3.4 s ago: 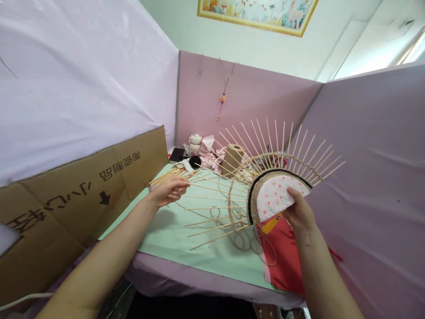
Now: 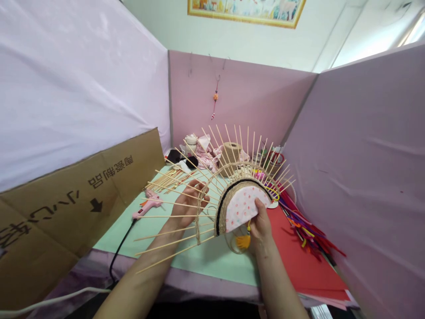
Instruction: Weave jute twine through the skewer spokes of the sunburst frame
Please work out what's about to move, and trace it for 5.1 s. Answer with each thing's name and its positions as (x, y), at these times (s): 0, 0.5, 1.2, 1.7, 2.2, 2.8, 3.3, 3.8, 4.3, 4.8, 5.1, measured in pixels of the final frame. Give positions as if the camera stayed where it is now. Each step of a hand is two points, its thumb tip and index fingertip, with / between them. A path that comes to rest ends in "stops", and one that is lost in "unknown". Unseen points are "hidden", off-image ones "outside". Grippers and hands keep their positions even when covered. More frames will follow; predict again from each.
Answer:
sunburst frame with skewer spokes: (238, 195) (239, 195) (242, 194) (242, 194) (254, 188) (274, 183) (270, 184) (245, 187) (239, 190) (238, 192) (236, 192)
jute twine strand: (207, 211) (208, 212) (212, 216) (213, 217) (228, 231) (231, 233) (231, 229) (232, 239) (229, 239) (210, 219) (210, 218)
left hand: (201, 191)/(198, 183) (203, 194)/(202, 187) (201, 202)/(198, 202) (199, 204)/(199, 199) (176, 205)/(184, 210) (180, 209)/(183, 205) (180, 214)/(178, 212) (217, 229)/(218, 228) (187, 218)/(197, 200) (188, 188)/(199, 176) (209, 192)/(211, 177)
right hand: (253, 198)/(251, 194) (253, 198)/(250, 195) (256, 198)/(254, 195) (257, 198)/(253, 195) (267, 193)/(265, 188) (286, 186)/(285, 179) (283, 186)/(283, 180) (261, 189)/(257, 184) (254, 192)/(249, 188) (251, 194)/(248, 189) (251, 195)/(247, 190)

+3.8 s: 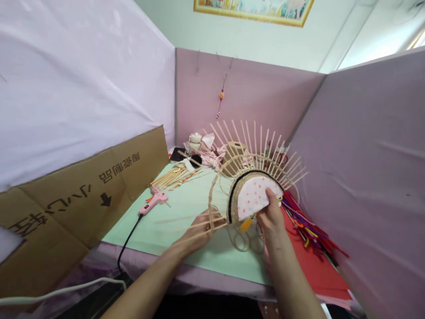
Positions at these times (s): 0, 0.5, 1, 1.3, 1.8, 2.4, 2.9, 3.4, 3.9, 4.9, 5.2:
sunburst frame with skewer spokes: (250, 185) (244, 188) (242, 190) (241, 190) (246, 189) (248, 190) (247, 190) (246, 191) (249, 188) (264, 180) (264, 181)
jute twine strand: (238, 236) (235, 235) (216, 216) (216, 214) (219, 214) (222, 214) (221, 215) (220, 217) (229, 224) (230, 234) (227, 237)
left hand: (223, 225)/(224, 225) (193, 213)/(203, 197) (195, 184)/(205, 174) (216, 189)/(217, 174) (199, 200)/(201, 200) (208, 202)/(208, 198) (213, 202)/(210, 192) (212, 208)/(213, 192) (207, 212)/(208, 212) (183, 218)/(187, 215) (186, 216)/(187, 215)
right hand: (265, 188)/(261, 183) (258, 190)/(253, 186) (255, 193)/(252, 188) (255, 194)/(251, 189) (261, 195)/(258, 189) (262, 194)/(258, 189) (263, 194)/(259, 190) (260, 195)/(256, 190) (264, 194)/(260, 189) (277, 184)/(273, 178) (276, 185)/(274, 178)

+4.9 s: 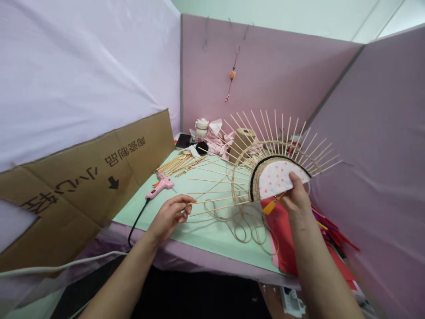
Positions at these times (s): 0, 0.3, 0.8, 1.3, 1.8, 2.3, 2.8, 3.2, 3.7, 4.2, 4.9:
sunburst frame with skewer spokes: (274, 169) (274, 170) (272, 167) (264, 164) (253, 172) (255, 173) (260, 170) (262, 170) (264, 169) (264, 166) (266, 166)
left hand: (189, 204)/(193, 201) (192, 202)/(192, 201) (187, 208)/(190, 203) (212, 206)/(217, 205) (207, 210)/(215, 198) (221, 185)/(216, 184) (222, 190)/(221, 175) (220, 190)/(220, 183) (219, 181)/(218, 187) (214, 180)/(212, 185) (211, 192)/(215, 187)
right hand: (288, 174)/(284, 167) (287, 175)/(285, 168) (285, 171)/(282, 166) (276, 171)/(273, 165) (266, 175)/(263, 171) (269, 177)/(265, 173) (275, 179)/(272, 174) stops

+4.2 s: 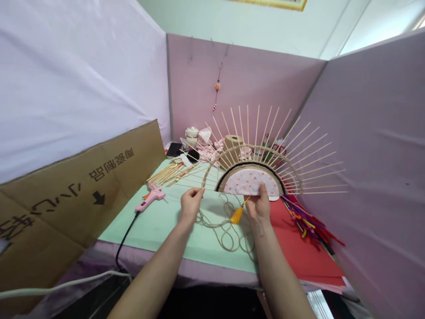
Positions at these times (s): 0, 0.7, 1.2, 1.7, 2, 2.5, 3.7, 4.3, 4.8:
pink hot glue gun: (152, 195) (152, 195) (152, 195) (140, 194) (132, 195) (181, 207) (189, 206) stops
left hand: (205, 188)/(203, 193) (203, 200)/(206, 195) (155, 203)/(146, 196) (139, 202)/(137, 193) (135, 199)/(139, 200) (188, 215)/(188, 216) (195, 212)/(195, 220) stops

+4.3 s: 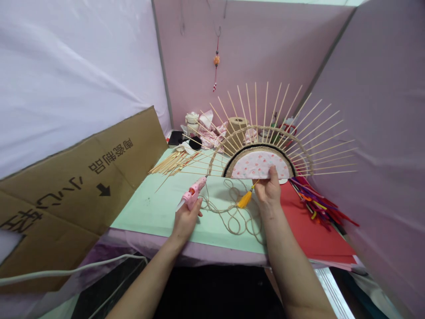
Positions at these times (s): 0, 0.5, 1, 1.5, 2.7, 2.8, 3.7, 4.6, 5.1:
sunburst frame with skewer spokes: (260, 154) (260, 154) (260, 154) (259, 154) (258, 155) (257, 155) (266, 140) (276, 136) (251, 151)
jute twine strand: (233, 211) (233, 211) (233, 211) (233, 211) (233, 211) (233, 211) (218, 217) (201, 218) (215, 226)
pink hot glue gun: (193, 192) (193, 192) (193, 193) hidden (156, 193) stops
right hand: (272, 164)/(269, 161) (272, 164)/(270, 162) (272, 165)/(270, 162) (272, 164)/(270, 162) (271, 165)/(269, 162) (271, 165)/(269, 162) (281, 150)/(278, 146) (297, 144)/(292, 138) (271, 158)/(267, 153)

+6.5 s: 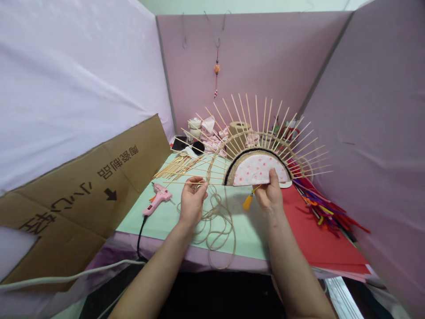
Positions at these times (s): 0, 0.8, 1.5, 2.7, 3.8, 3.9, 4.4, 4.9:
sunburst frame with skewer spokes: (256, 160) (250, 163) (248, 165) stops
left hand: (208, 182)/(200, 180) (201, 193)/(200, 183) (203, 182)/(201, 180) (195, 193)/(194, 176) (200, 186)/(200, 183) stops
right hand: (271, 167)/(268, 165) (265, 170)/(263, 167) (264, 171)/(262, 167) (261, 172)/(259, 166) stops

